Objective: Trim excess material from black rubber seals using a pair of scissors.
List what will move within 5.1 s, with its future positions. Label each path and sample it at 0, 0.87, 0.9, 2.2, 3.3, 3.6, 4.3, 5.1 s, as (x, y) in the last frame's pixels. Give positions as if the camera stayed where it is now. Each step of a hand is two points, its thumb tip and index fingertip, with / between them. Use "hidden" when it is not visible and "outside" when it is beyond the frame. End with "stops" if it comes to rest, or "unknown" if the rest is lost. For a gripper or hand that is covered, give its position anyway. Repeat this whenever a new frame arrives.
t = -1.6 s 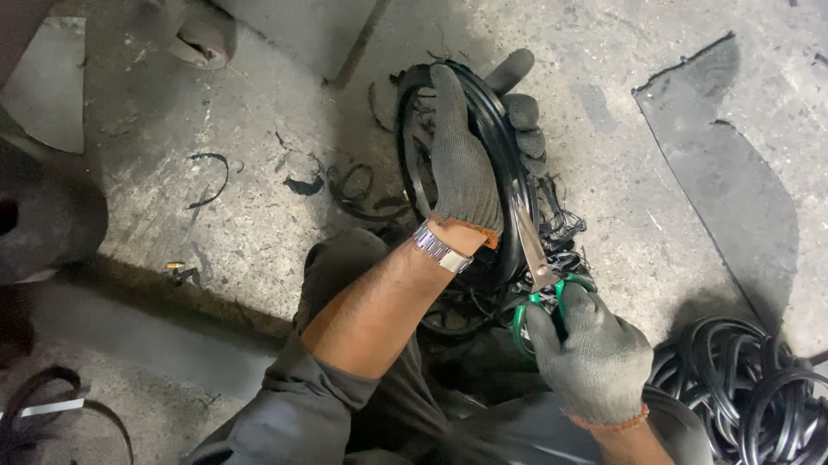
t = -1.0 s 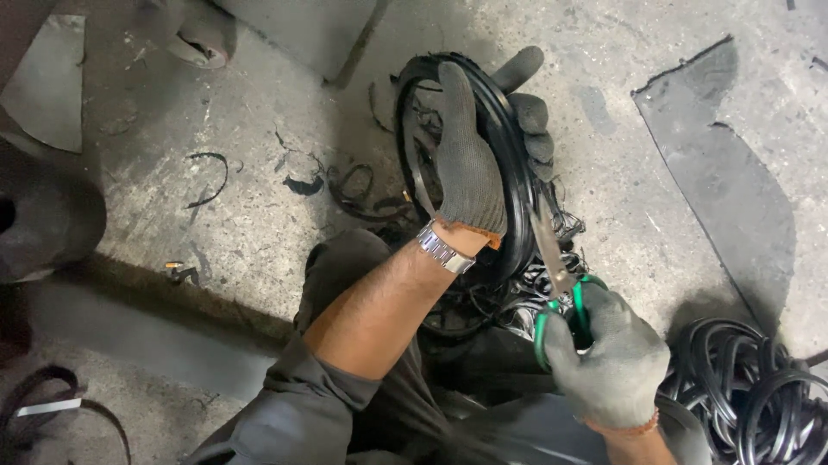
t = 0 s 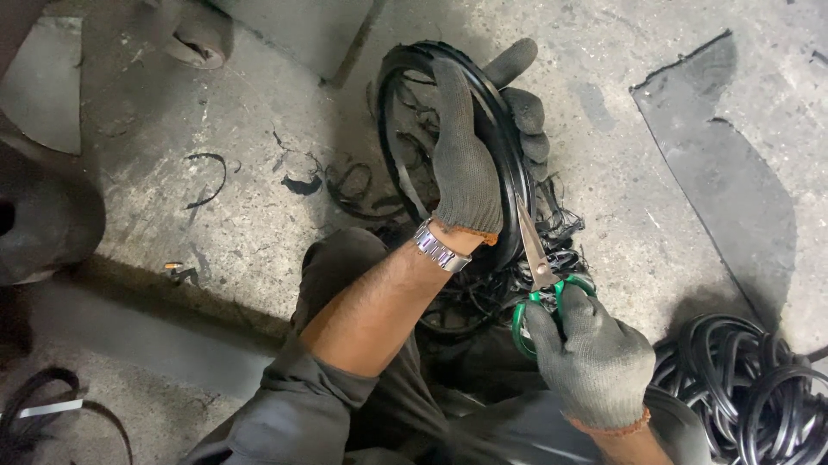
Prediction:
black rubber ring seal: (457, 155) (463, 157) (464, 157) (496, 177) (481, 172) (465, 164) (455, 166) (483, 181)
green-handled scissors: (545, 280) (549, 280) (551, 280) (594, 269) (587, 264) (564, 271) (539, 273) (559, 268)
left hand: (443, 83)/(525, 53) (471, 89)/(551, 70) (474, 90)/(553, 74) (550, 150)/(610, 160) (454, 78)/(544, 78) (443, 81)/(528, 71) (433, 84)/(515, 66) (510, 121)/(564, 124)
right hand: (529, 307)/(567, 299) (534, 307)/(573, 298) (535, 306)/(574, 297) (591, 292)/(600, 277) (560, 291)/(571, 272) (549, 307)/(570, 287) (523, 300)/(565, 297) (541, 295)/(574, 290)

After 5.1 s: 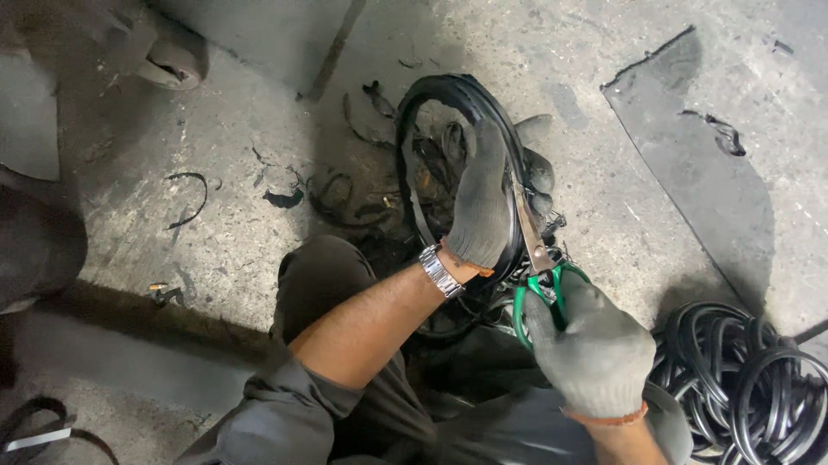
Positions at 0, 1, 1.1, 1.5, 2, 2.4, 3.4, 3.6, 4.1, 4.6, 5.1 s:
black rubber ring seal: (462, 185) (453, 181) (455, 181) (457, 175) (488, 195) (485, 219) (462, 171) (465, 177) (473, 184) (461, 189) (454, 181)
green-handled scissors: (541, 266) (533, 271) (536, 271) (537, 274) (587, 262) (565, 248) (521, 257) (502, 261) (502, 261) (573, 280) (534, 270)
left hand: (483, 125)/(536, 125) (479, 127)/(528, 128) (494, 144)/(518, 141) (504, 153)/(518, 161) (522, 164)/(572, 166) (492, 146)/(562, 163) (430, 89)/(487, 103) (440, 93)/(499, 115) (450, 94)/(508, 115) (434, 93)/(491, 123) (420, 90)/(493, 98)
right hand: (525, 294)/(557, 286) (519, 300)/(560, 304) (521, 299)/(562, 306) (526, 301)/(562, 304) (595, 278)/(575, 278) (536, 262)/(546, 270) (511, 288)/(525, 264) (494, 295)/(512, 274) (497, 295)/(514, 268) (557, 292)/(573, 274) (524, 308)/(545, 273)

